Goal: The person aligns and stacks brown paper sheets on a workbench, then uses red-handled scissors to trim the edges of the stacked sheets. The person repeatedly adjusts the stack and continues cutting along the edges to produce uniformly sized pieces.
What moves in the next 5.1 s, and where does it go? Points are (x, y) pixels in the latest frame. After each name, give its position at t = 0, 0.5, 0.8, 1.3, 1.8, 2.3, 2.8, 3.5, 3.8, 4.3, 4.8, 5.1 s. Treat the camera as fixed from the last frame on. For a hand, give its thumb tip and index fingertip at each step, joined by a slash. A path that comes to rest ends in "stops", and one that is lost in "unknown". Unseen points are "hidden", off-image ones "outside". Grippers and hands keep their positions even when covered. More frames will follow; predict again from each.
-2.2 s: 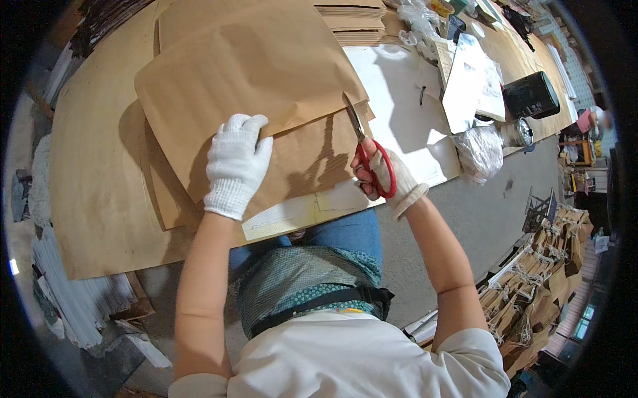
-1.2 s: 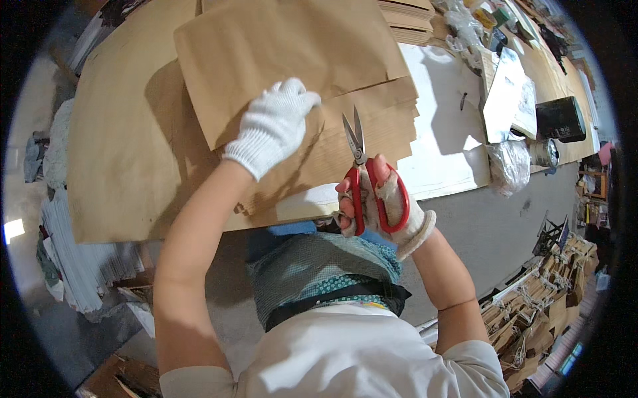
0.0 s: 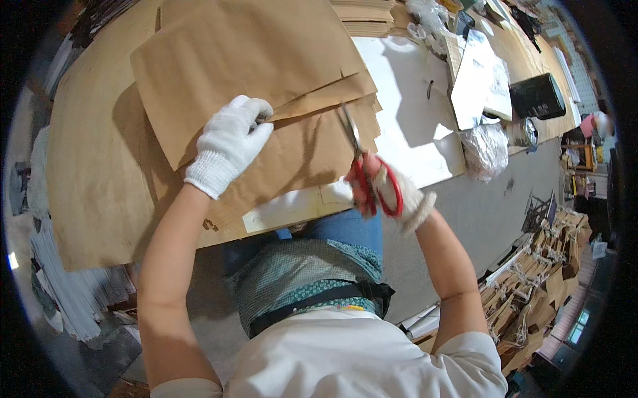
red-handled scissors: (364, 164) (259, 220) (250, 220) (326, 166) (370, 141) (244, 216) (327, 182) (311, 200) (244, 221) (329, 181) (329, 163) (364, 162)
left hand: (264, 126)/(263, 112) (270, 124)/(271, 110) (260, 118)/(258, 108) (272, 130)/(272, 111) (265, 129)/(263, 116) (268, 128)/(266, 111) (274, 143)/(271, 118) (270, 132)/(269, 119) (276, 133)/(274, 119) (259, 122)/(268, 112) (283, 136)/(272, 114) (270, 132)/(266, 117)
right hand: (367, 152)/(351, 181) (247, 221)/(255, 234) (233, 222)/(254, 236) (351, 131)/(305, 189) (368, 131)/(362, 161) (230, 223)/(248, 233) (352, 147)/(306, 203) (312, 201)/(305, 219) (229, 228)/(246, 240) (356, 151)/(307, 202) (356, 129)/(306, 187) (366, 143)/(350, 180)

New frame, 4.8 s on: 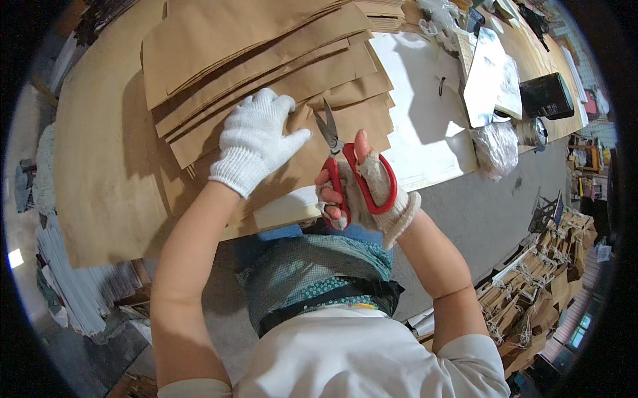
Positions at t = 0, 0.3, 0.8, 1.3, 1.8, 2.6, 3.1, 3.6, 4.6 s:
red-handled scissors: (345, 161) (379, 161) (268, 223) (331, 195) (368, 181) (267, 230) (294, 195) (366, 143) (383, 150)
bundle of brown paper sheets: (259, 65) (260, 67) (263, 71) (250, 58) (265, 70) (265, 57) outside outside hidden
bundle of brown paper sheets: hidden hidden hidden hidden (304, 159) (304, 159) (304, 159) (267, 73) (271, 71)
left hand: (298, 133)/(287, 109) (284, 128)/(280, 113) (289, 130)/(288, 114) (257, 101)/(265, 91) (285, 136)/(281, 118) (282, 130)/(278, 115) (221, 5)/outside (330, 136)/(314, 90) (288, 131)/(283, 113)
right hand: (373, 127)/(321, 185) (381, 142)/(365, 178) (252, 227)/(265, 237) (345, 170)/(312, 216) (374, 163)/(354, 198) (253, 214)/(255, 235) (289, 193)/(283, 200) (366, 136)/(355, 154) (383, 136)/(370, 167)

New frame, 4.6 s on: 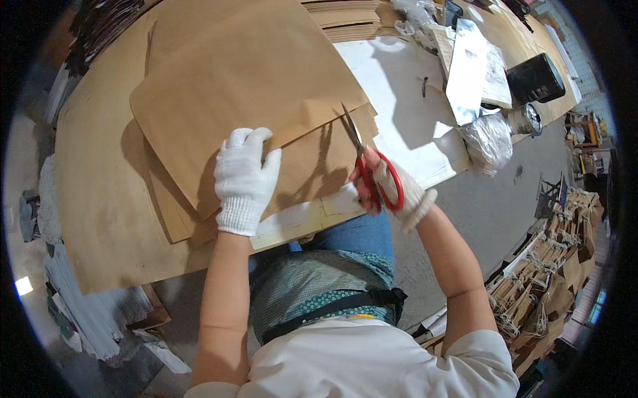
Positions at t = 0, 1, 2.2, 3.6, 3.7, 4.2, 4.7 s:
red-handled scissors: (367, 159) (264, 240) (373, 165) (325, 191) (333, 207) (318, 215) (268, 241)
bundle of brown paper sheets: (249, 95) (235, 94) (245, 96) (243, 103) (243, 101) (239, 101) (233, 90)
left hand: (272, 151)/(265, 134) (251, 137)/(248, 123) (274, 154)/(267, 138) (284, 158)/(277, 138) (278, 157)/(272, 138) (270, 154)/(272, 135) (249, 129)/(251, 119)
right hand: (365, 146)/(356, 178) (251, 243)/(263, 253) (374, 148)/(363, 181) (338, 165)/(311, 217) (332, 189)/(325, 229) (310, 218)/(312, 232) (256, 239)/(273, 262)

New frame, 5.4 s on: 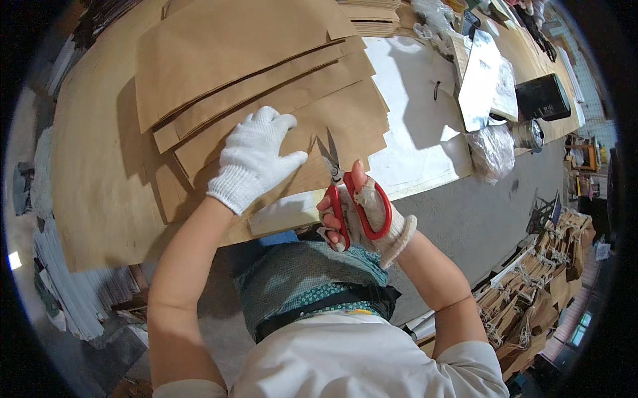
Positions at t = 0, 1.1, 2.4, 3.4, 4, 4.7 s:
red-handled scissors: (345, 187) (252, 230) (355, 190) (346, 188) (351, 193) (313, 218)
bundle of brown paper sheets: (254, 75) (246, 86) (255, 93) (259, 88) (258, 89) (249, 73)
left hand: (297, 155)/(287, 124) (286, 146)/(287, 124) (288, 150)/(289, 130) (298, 151)/(295, 131) (282, 153)/(289, 133) (251, 99)/(260, 92)
right hand: (365, 157)/(320, 209) (237, 230)/(252, 247) (351, 184)/(345, 210) (368, 158)/(324, 210) (347, 194)/(342, 216) (309, 203)/(306, 237)

